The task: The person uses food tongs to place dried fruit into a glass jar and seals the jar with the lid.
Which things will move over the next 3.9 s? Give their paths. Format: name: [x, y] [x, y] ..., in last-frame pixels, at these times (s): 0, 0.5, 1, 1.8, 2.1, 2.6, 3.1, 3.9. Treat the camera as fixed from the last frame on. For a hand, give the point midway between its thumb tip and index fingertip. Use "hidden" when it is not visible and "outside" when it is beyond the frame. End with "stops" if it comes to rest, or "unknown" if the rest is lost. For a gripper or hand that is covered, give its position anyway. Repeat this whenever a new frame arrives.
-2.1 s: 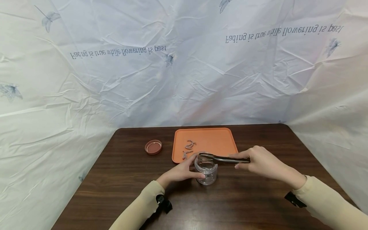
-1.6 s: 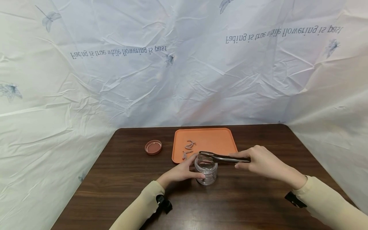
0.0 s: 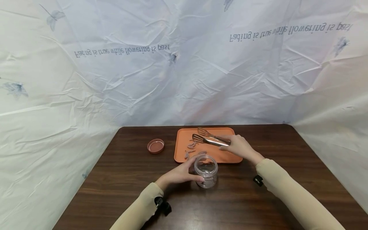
metal food tongs: [213, 139] [205, 144] [208, 145] [218, 142] [216, 141] [213, 142] [213, 143] [220, 123]
right hand: [219, 143] [212, 147] [216, 147] [226, 146] [223, 145] [218, 146] [219, 147] [227, 129]

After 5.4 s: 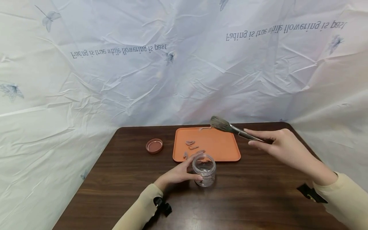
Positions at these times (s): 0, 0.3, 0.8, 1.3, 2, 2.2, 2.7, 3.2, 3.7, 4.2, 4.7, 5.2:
metal food tongs: [237, 131] [235, 142] [231, 156] [229, 159] [228, 156] [229, 152] [226, 143] [218, 145] [207, 150] [200, 153] stops
clear glass jar: [204, 171] [204, 171] [204, 171] [204, 171] [204, 171] [204, 171] [198, 174] [182, 172] [175, 170] stops
dried fruit strip: [204, 128] [203, 140] [201, 157] [201, 162] hidden hidden hidden hidden hidden hidden hidden hidden
left hand: [204, 165] [204, 165] [204, 165] [203, 165] [203, 165] [204, 166] [197, 170] [180, 169] [173, 166] stops
right hand: [249, 139] [245, 148] [241, 161] [238, 164] [238, 161] [239, 157] [236, 148] [227, 149] [214, 154] [207, 157] stops

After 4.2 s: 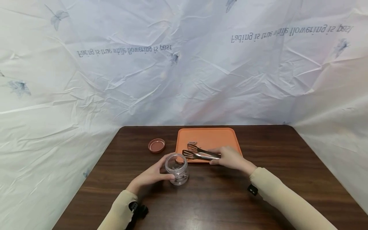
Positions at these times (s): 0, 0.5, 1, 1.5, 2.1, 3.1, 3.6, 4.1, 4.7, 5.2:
metal food tongs: [202, 154] [202, 155] [202, 154] [203, 155] [203, 155] [203, 155] [204, 144] [205, 132] [201, 136] [203, 149]
clear glass jar: [177, 170] [177, 170] [178, 170] [177, 170] [178, 170] [177, 169] [177, 169] [178, 169] [182, 169] [188, 168]
left hand: [176, 166] [176, 166] [176, 166] [176, 165] [176, 166] [176, 166] [175, 165] [175, 166] [180, 165] [186, 165]
right hand: [210, 158] [209, 158] [209, 157] [211, 157] [210, 157] [210, 158] [212, 147] [212, 136] [209, 141] [212, 152]

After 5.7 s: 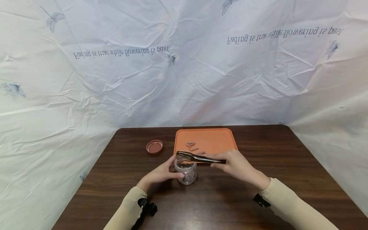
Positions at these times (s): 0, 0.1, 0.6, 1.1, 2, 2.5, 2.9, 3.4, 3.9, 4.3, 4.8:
metal food tongs: [201, 158] [201, 158] [207, 145] [214, 143] [214, 154] [215, 155] [216, 155] [215, 153] [217, 153] [215, 155] [215, 156]
right hand: [209, 162] [209, 162] [216, 151] [223, 147] [222, 157] [223, 158] [224, 159] [224, 157] [224, 157] [223, 158] [223, 160]

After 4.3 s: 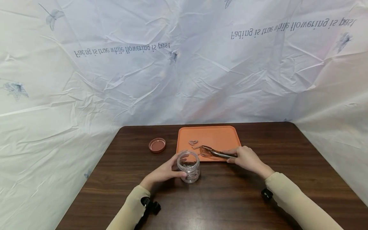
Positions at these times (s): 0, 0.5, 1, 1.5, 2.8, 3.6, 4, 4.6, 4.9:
metal food tongs: [219, 153] [218, 155] [218, 157] [219, 149] [211, 147] [206, 158] [206, 158] [213, 146] [220, 137]
dried fruit strip: [202, 155] [202, 155] [203, 156] [202, 147] [184, 144] [185, 160] hidden hidden hidden
right hand: [227, 157] [226, 159] [226, 161] [227, 154] [220, 153] [215, 162] [215, 162] [222, 151] [228, 144]

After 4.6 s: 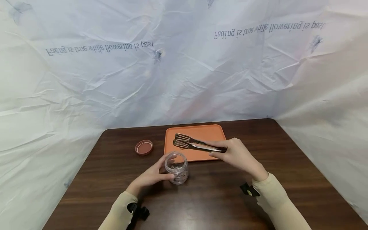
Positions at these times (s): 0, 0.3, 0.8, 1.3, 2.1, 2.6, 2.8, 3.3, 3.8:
metal food tongs: [200, 145] [207, 136] [201, 134] [192, 140] [191, 145] [192, 144] [195, 143] stops
clear glass jar: [177, 169] [177, 168] [177, 167] [176, 168] [176, 168] [179, 168] [181, 168] [187, 167] [188, 167]
left hand: [174, 165] [175, 165] [174, 164] [174, 164] [174, 165] [177, 164] [180, 164] [186, 163] [187, 163]
right hand: [209, 150] [215, 143] [208, 139] [197, 145] [196, 148] [197, 148] [200, 148] [202, 145] [202, 145]

